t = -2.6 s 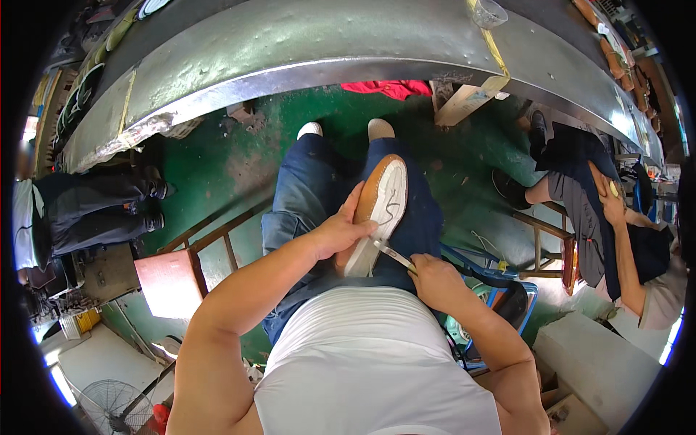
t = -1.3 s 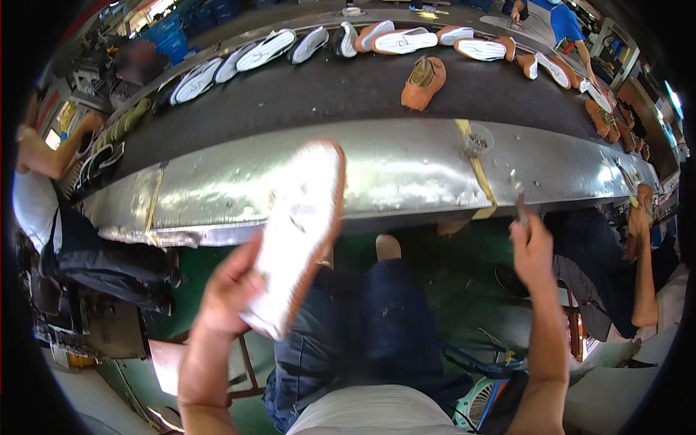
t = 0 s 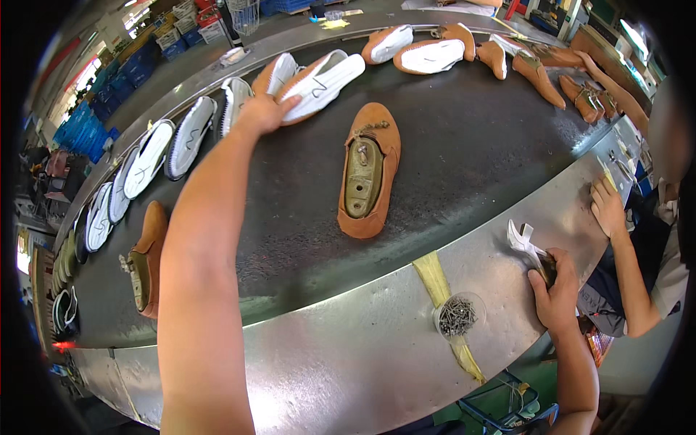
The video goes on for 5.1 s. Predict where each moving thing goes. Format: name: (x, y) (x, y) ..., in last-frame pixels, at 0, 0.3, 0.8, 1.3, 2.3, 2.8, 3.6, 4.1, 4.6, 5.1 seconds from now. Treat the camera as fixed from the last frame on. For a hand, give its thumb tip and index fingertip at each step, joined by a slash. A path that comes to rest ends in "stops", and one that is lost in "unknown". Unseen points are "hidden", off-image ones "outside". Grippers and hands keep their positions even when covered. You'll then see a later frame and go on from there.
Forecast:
metal lasting pliers: (530, 249) (526, 240) (529, 229) (415, 434) outside outside outside outside (396, 430) outside
tan suede shoe on last: (321, 87) (305, 142) outside (224, 418) outside outside outside outside outside outside
tan suede shoe on last: (275, 76) (262, 120) (163, 378) (170, 380) stops
left hand: (299, 97)/(267, 108) (284, 159)/(247, 161) outside/(184, 431) (244, 409)/(203, 357) outside outside outside outside outside/(355, 434) outside
right hand: (535, 275)/(551, 254) (532, 266)/(547, 246) (534, 254)/(550, 233) outside outside outside outside outside outside outside

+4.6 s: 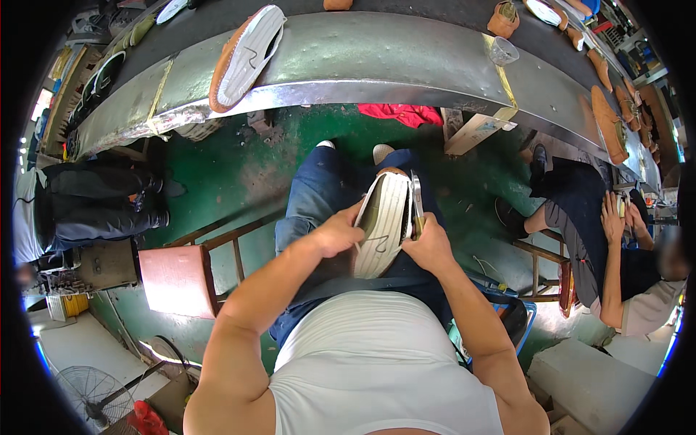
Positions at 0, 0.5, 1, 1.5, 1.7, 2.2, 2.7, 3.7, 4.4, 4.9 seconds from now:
metal lasting pliers: (418, 204) (407, 249) (384, 252) (400, 232) (392, 223) (395, 216) (397, 191) (400, 240) (430, 234) (403, 228)
tan suede shoe on last: (382, 224) (390, 224) (379, 224) (384, 214) (385, 213) (386, 207) (389, 208) (388, 214) (377, 222) (387, 229)
left hand: (361, 230)/(373, 202) (377, 262)/(367, 214) (350, 224)/(366, 220) (355, 218)/(357, 214) (362, 222)/(358, 208) (378, 225)/(358, 198) (392, 232)/(385, 199) (374, 260)/(360, 212) (387, 159)/(386, 177) (368, 212)/(382, 207)
right hand: (409, 234)/(420, 223) (425, 266)/(422, 240) (396, 274)/(404, 266) (420, 250)/(418, 226) (421, 239)/(418, 228) (406, 232)/(415, 228) (405, 198)/(416, 200) (410, 257)/(414, 259) (435, 264)/(432, 249) (425, 251)/(431, 239)

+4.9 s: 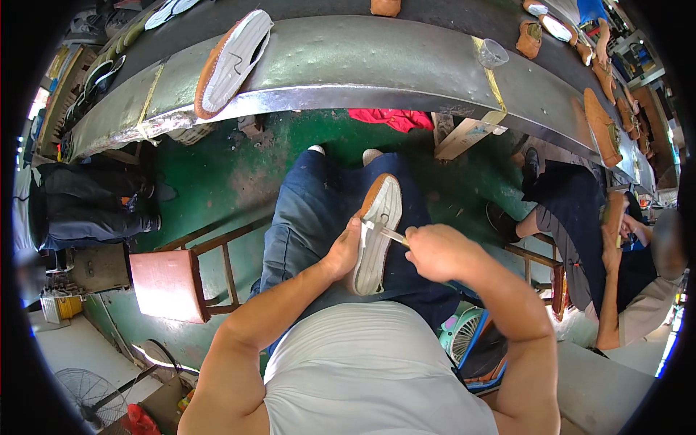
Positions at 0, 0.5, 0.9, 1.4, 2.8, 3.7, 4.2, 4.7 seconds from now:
metal lasting pliers: (389, 233) (386, 238) (423, 233) (410, 219) (376, 256) (393, 286) (390, 241) (419, 253)
tan suede shoe on last: (374, 234) (367, 226) (375, 228) (369, 229) (364, 227) (381, 233) (373, 235) (362, 219)
left hand: (355, 216)/(369, 211) (366, 210)/(367, 201) (378, 213)/(375, 209) (375, 215)/(378, 213) (369, 214)/(369, 213) (370, 263)/(352, 224) (363, 266)/(345, 227) (338, 259)/(345, 213)
right hand: (411, 257)/(417, 245) (380, 263)/(377, 266) (426, 248)/(423, 256) (410, 232)/(411, 246) (383, 267)/(388, 261) (406, 301)/(418, 297) (396, 258)/(406, 263) (422, 262)/(410, 274)

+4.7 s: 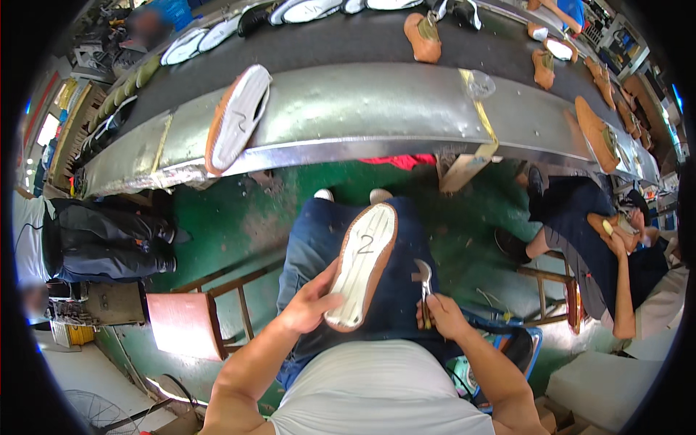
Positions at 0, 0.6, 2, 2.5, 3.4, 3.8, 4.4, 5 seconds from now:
metal lasting pliers: (425, 288) (413, 284) (375, 282) (455, 205) (383, 215) (390, 270) (382, 266) (386, 256)
tan suede shoe on last: (362, 264) (357, 17) (355, 46) stops
tan suede shoe on last: (238, 120) (238, 120) (338, 278) (351, 282) (374, 275) (351, 272) (356, 275) (357, 273)
left hand: (344, 300)/(350, 258) (348, 30)/(345, 17) (335, 269)/(333, 222) (353, 267)/(352, 231) (391, 259)/(393, 224) (351, 242)/(348, 215) (353, 272)/(352, 215) (343, 272)/(351, 214)
right hand: (429, 297)/(419, 308) (420, 290)/(408, 305) (381, 313)/(376, 298) (438, 233)/(424, 225) (402, 240)/(403, 220) (392, 299)/(390, 288) (386, 294)/(389, 285) (391, 283)/(394, 273)

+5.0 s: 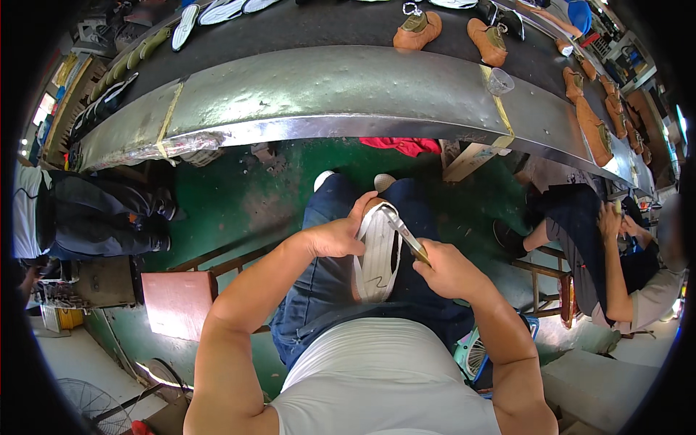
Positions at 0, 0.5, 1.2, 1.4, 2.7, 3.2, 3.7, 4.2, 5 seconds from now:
metal lasting pliers: (408, 236) (402, 244) (386, 244) (393, 248) (413, 266) (401, 270) (431, 246) (431, 246) (437, 263)
tan suede shoe on last: (375, 252) (373, 249) (366, 252) (364, 251) (403, 252) (398, 244) (400, 244) (398, 246) (392, 247)
left hand: (364, 250)/(372, 193) (378, 231)/(375, 195) (360, 226)/(360, 202) (359, 216)/(356, 200) (385, 284)/(384, 241) (367, 237)/(372, 235) (393, 256)/(399, 229) (386, 276)/(370, 236) (393, 244)/(385, 219)
right hand: (413, 262)/(414, 253) (405, 270)/(400, 267) (395, 266)/(401, 257) (401, 270)/(404, 265) (432, 285)/(428, 263) (413, 291)/(414, 278) (436, 270)/(441, 271) (431, 260)/(429, 268) (444, 287)/(442, 273)

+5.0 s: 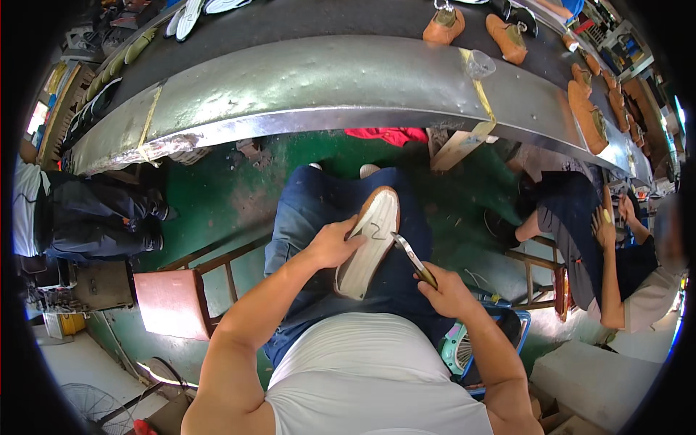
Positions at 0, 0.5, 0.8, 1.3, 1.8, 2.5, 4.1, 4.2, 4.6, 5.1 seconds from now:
metal lasting pliers: (413, 259) (396, 246) (380, 248) (417, 252) (411, 249) (396, 277) (521, 77) (516, 77) (512, 82) (516, 87)
tan suede shoe on last: (368, 243) (374, 245) (362, 241) (368, 244) (367, 245) (376, 246) (294, 3) stops
left hand: (367, 239)/(360, 214) (370, 239)/(358, 243) (355, 221)/(360, 215) (377, 225)/(371, 215) (380, 230)/(370, 221) (367, 268)/(355, 233) (287, 5)/outside (285, 17)/outside (372, 1)/outside outside
right hand: (421, 283)/(419, 269) (407, 268)/(413, 268) (383, 272)/(388, 269) (418, 271)/(409, 275) (420, 274)/(424, 276) (412, 290)/(417, 294) (521, 92)/(530, 91) (517, 90)/(528, 88) (517, 94)/(529, 91) (516, 100)/(529, 94)

